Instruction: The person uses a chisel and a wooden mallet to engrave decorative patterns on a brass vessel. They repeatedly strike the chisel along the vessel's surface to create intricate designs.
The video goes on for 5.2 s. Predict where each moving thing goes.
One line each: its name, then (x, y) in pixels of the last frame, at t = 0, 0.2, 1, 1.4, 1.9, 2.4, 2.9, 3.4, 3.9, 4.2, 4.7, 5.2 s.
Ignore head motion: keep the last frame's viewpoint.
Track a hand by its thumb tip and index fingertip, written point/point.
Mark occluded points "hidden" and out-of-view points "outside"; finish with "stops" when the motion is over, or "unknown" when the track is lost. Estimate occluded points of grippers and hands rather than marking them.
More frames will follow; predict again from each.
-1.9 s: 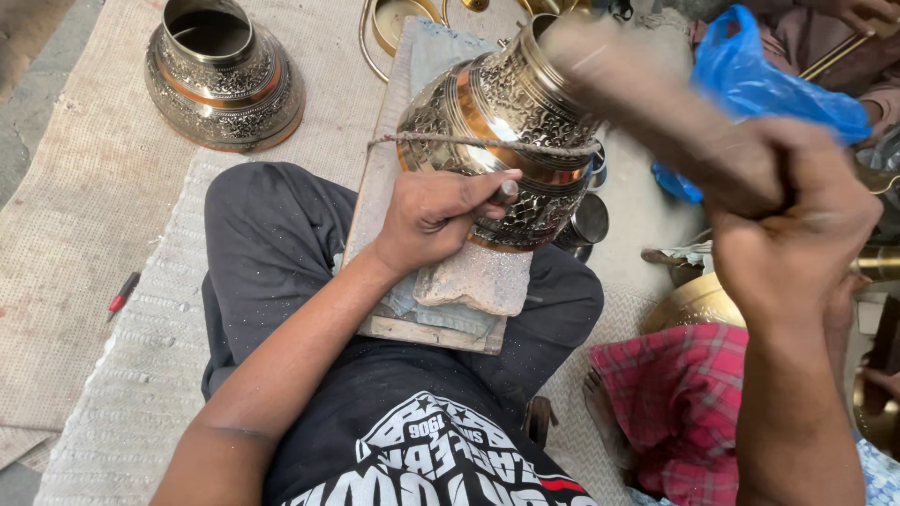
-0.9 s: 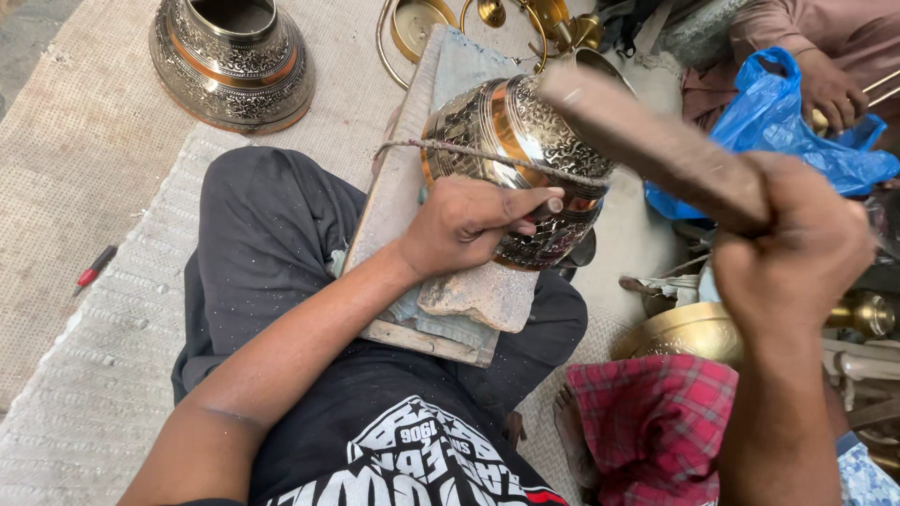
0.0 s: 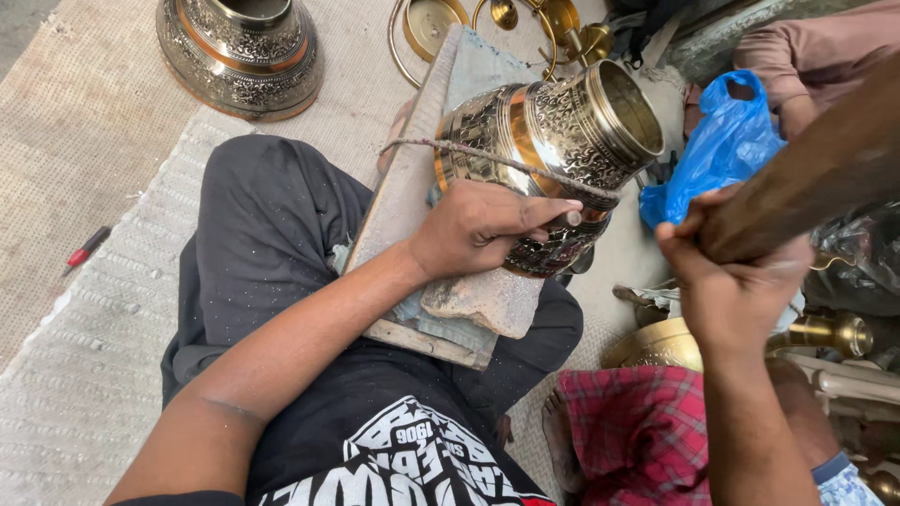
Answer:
wooden stick mallet: (802, 183) (788, 184) (784, 190) (664, 219) (620, 214) (567, 259) (566, 291) (617, 280) (663, 258) (614, 239) (638, 263) (603, 253)
small steel chisel: (567, 221) (570, 220) (583, 225) (578, 229) (521, 238) hidden hidden hidden (515, 208) (505, 212) (534, 211) (530, 204)
left hand: (516, 225)/(575, 203) (517, 225)/(576, 206) (526, 229)/(581, 223) (510, 234)/(579, 222) (481, 230)/(531, 229) (442, 215)/(470, 221) (452, 210)/(479, 216) (474, 212)/(522, 218) (498, 206)/(552, 205) (494, 211)/(533, 213) (510, 210)/(560, 206) (510, 213)/(560, 209)
right hand: (665, 235)/(682, 204) (663, 243)/(676, 214) (678, 243)/(692, 216) (663, 245)/(680, 231) (627, 267)/(646, 228) (601, 307)/(620, 254) (598, 328)/(606, 289) (641, 290)/(658, 271) (686, 280)/(697, 259) (641, 280)/(651, 246) (661, 289)/(668, 258) (630, 283)/(649, 253)

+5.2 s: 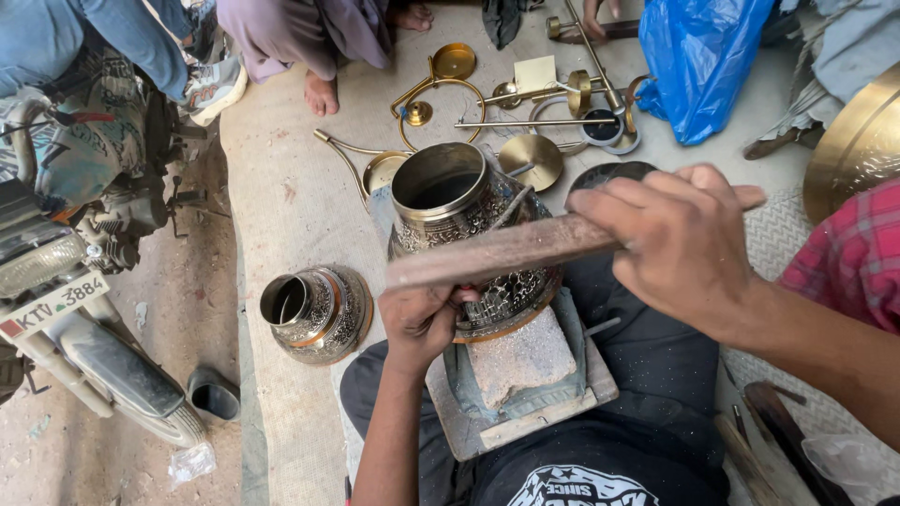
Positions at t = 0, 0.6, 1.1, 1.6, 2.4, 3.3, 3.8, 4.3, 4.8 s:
wooden stick mallet: (548, 242) (555, 157) (535, 158) (541, 230) (535, 212) (562, 140) (533, 224) (539, 203) (558, 205)
left hand: (462, 286)/(469, 261) (453, 278)/(450, 245) (455, 282)/(454, 245) (455, 279)/(459, 252) (457, 279)/(452, 243) (452, 277)/(450, 242) (453, 276)/(454, 245) (456, 279)/(455, 246) (445, 278)/(441, 244)
right hand: (607, 231)/(580, 203) (603, 196)/(577, 152) (581, 216)/(559, 192) (589, 223)/(563, 197) (584, 210)/(561, 181) (573, 197)/(563, 162) (570, 221)/(551, 198) (585, 230)/(563, 207) (619, 197)/(587, 181)

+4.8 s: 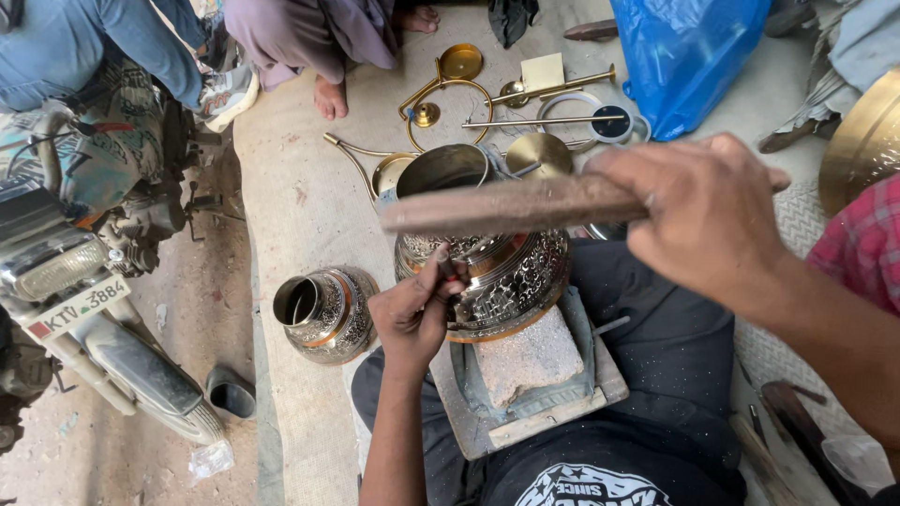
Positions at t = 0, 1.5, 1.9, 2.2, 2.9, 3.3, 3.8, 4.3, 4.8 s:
wooden stick mallet: (562, 202) (582, 252) (617, 208) (576, 265) (610, 249) (610, 247) (595, 263) (720, 204) (602, 247)
small steel chisel: (449, 271) (497, 268) (491, 272) (484, 282) (475, 281) (478, 280) (494, 270) (512, 260) (487, 282)
left hand: (451, 278)/(446, 244) (472, 286)/(496, 248) (471, 286)/(493, 253) (460, 289)/(490, 258) (453, 290)/(485, 264) (454, 287)/(488, 262) (460, 288)/(495, 255) (474, 290)/(508, 245) (468, 296)/(487, 261)
right hand: (625, 194)/(591, 178) (637, 277)/(624, 242) (621, 270)/(612, 238) (633, 276)/(624, 242) (625, 292)/(623, 251) (631, 286)/(629, 246) (651, 276)/(632, 248) (621, 269)/(635, 241) (662, 259)/(646, 236)

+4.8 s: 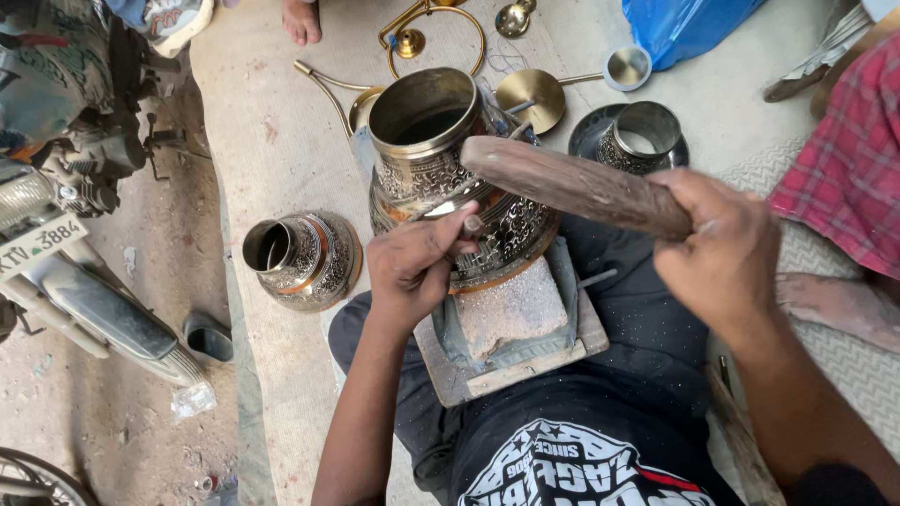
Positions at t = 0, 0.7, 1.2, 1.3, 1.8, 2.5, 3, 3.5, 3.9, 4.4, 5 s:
wooden stick mallet: (598, 193) (633, 181) (579, 221) (653, 183) (581, 229) (666, 172) (611, 164) (717, 154) (611, 178) (578, 208) (573, 223)
small steel chisel: (471, 228) (470, 242) (482, 242) (485, 242) (472, 251) (497, 226) (472, 211) (478, 244) (486, 238) (481, 241) (476, 245)
left hand: (450, 243)/(472, 204) (447, 246)/(474, 231) (450, 249)/(479, 232) (452, 248)/(482, 230) (452, 247)/(485, 227) (456, 240)/(491, 208) (462, 233)/(469, 197) (463, 253)/(467, 226) (463, 251)/(473, 235) (458, 252)/(469, 220) (458, 249)/(477, 230)
right hand: (661, 208)/(647, 182) (629, 205)/(630, 173) (632, 222)/(624, 195) (626, 226)/(625, 201) (633, 237)/(626, 204) (643, 218)/(650, 187) (654, 204)/(652, 172) (604, 194)/(609, 158) (640, 200)/(610, 176) (623, 205)/(610, 178) (640, 230)/(623, 194)

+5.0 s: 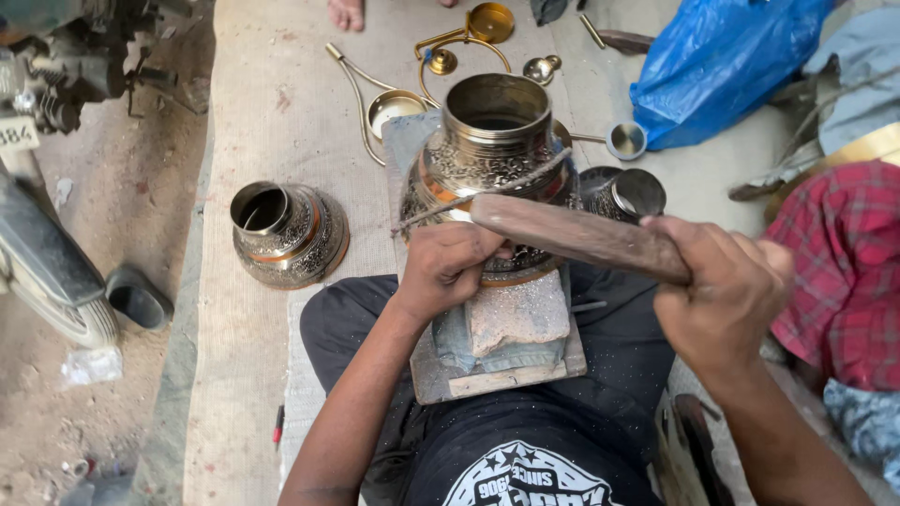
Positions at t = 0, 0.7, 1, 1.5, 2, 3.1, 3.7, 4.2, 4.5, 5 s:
wooden stick mallet: (605, 243) (621, 250) (695, 240) (655, 220) (701, 216) (593, 246) (593, 249) (673, 178) (606, 194) (564, 209)
small steel chisel: (506, 246) (497, 246) (501, 240) (522, 250) (528, 248) (528, 249) (494, 231) (463, 216) (492, 237) (484, 243)
left hand: (483, 248)/(516, 231) (468, 251)/(498, 244) (471, 248)/(502, 231) (484, 259)/(526, 232) (484, 258)/(529, 234) (479, 263)/(520, 247) (482, 259)/(525, 246) (484, 235)/(478, 198) (479, 245)/(496, 211) (478, 249)/(491, 239)
right hand: (660, 262)/(659, 226) (662, 266)/(659, 243) (655, 245)/(670, 218) (684, 249)/(697, 211) (652, 260)/(657, 235) (629, 261)/(632, 231) (635, 259)/(629, 229) (643, 237)/(669, 222) (663, 218)/(675, 186) (626, 199)/(601, 166)

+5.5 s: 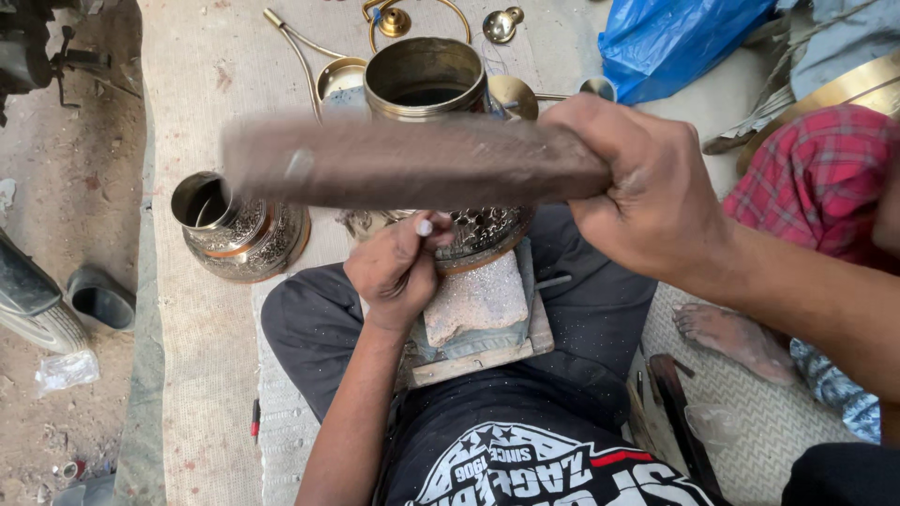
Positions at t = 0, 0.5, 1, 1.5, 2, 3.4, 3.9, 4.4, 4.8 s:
wooden stick mallet: (457, 163) (506, 202) (488, 220) (515, 150) (515, 155) (474, 106) (504, 189) (640, 71) (522, 154)
small steel chisel: (426, 231) (428, 224) (430, 216) (432, 208) hidden (422, 210) (423, 195) (423, 180) (431, 195)
left hand: (423, 236)/(432, 233) (424, 239)/(438, 218) (430, 251)/(436, 234) (433, 216)/(429, 185) (428, 218)/(448, 174) (416, 219)/(437, 201) (417, 211)/(438, 195) (423, 197)/(438, 160) (426, 204)/(446, 164)
right hand: (562, 181)/(538, 147) (565, 180)/(536, 157) (579, 182)/(543, 167) (623, 157)/(588, 126) (566, 136)/(548, 100) (560, 162)/(543, 131) (567, 175)/(546, 159) (583, 134)/(588, 92) (570, 150)/(561, 131)

